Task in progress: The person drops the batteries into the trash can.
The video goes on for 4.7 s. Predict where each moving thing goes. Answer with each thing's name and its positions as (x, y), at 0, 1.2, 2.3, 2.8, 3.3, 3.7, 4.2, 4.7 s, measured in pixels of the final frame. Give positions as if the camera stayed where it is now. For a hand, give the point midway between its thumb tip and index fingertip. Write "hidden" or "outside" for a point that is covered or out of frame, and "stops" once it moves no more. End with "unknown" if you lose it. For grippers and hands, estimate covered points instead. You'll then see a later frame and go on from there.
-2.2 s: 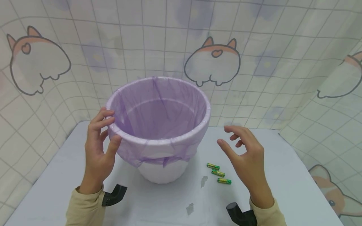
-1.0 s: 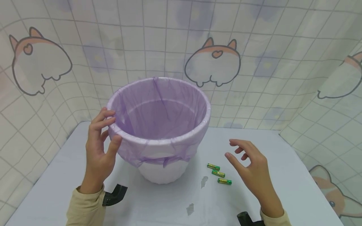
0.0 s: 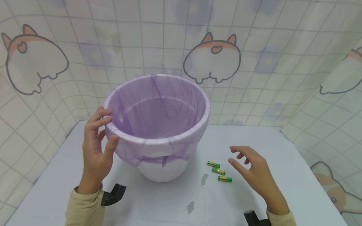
right hand: (228, 153) (222, 162) (222, 175) (223, 177) (222, 178) (222, 177) (222, 174) (222, 172)

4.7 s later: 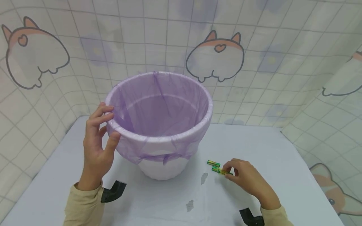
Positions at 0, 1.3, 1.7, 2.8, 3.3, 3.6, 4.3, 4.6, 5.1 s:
green and gold battery: (226, 173) (228, 164) (227, 159) (224, 144) (225, 138) (225, 135) (222, 126) (221, 122) (218, 119)
right hand: (222, 171) (225, 163) (223, 159) (222, 145) (223, 140) (223, 137) (220, 129) (219, 125) (216, 121)

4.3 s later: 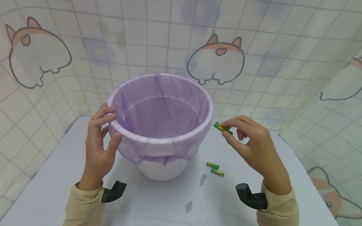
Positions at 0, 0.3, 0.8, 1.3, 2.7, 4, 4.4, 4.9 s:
green and gold battery: (223, 129) (221, 125) (219, 121) (217, 118) (206, 116) hidden hidden hidden
right hand: (220, 131) (219, 127) (217, 124) (214, 120) (204, 117) (210, 118) (214, 121) (219, 124)

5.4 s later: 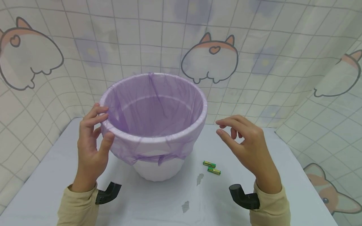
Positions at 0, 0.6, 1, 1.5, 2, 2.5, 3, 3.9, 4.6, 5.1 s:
right hand: (216, 128) (218, 134) (218, 137) (221, 141) (223, 147) (222, 149) (219, 150) (216, 151) (213, 153) (212, 154)

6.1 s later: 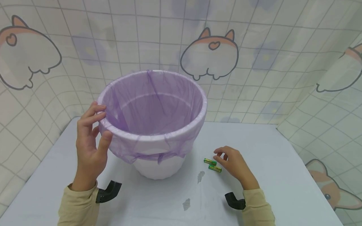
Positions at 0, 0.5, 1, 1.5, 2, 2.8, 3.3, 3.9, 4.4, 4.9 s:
green and gold battery: (210, 162) (210, 162) (210, 162) (211, 160) (211, 160) (212, 156) (211, 153) (211, 152) stops

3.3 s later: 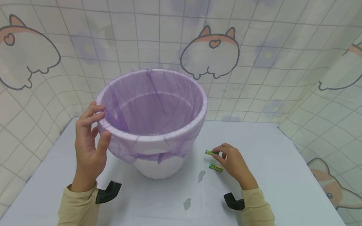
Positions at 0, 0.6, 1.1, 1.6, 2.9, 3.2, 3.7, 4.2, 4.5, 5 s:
green and gold battery: (212, 153) (212, 152) (212, 151) (212, 150) (215, 146) (216, 146) (218, 144) (218, 142) (218, 140) (219, 137)
right hand: (211, 154) (211, 153) (210, 151) (211, 151) (214, 148) (215, 147) (217, 145) (218, 143) (218, 142) (219, 139)

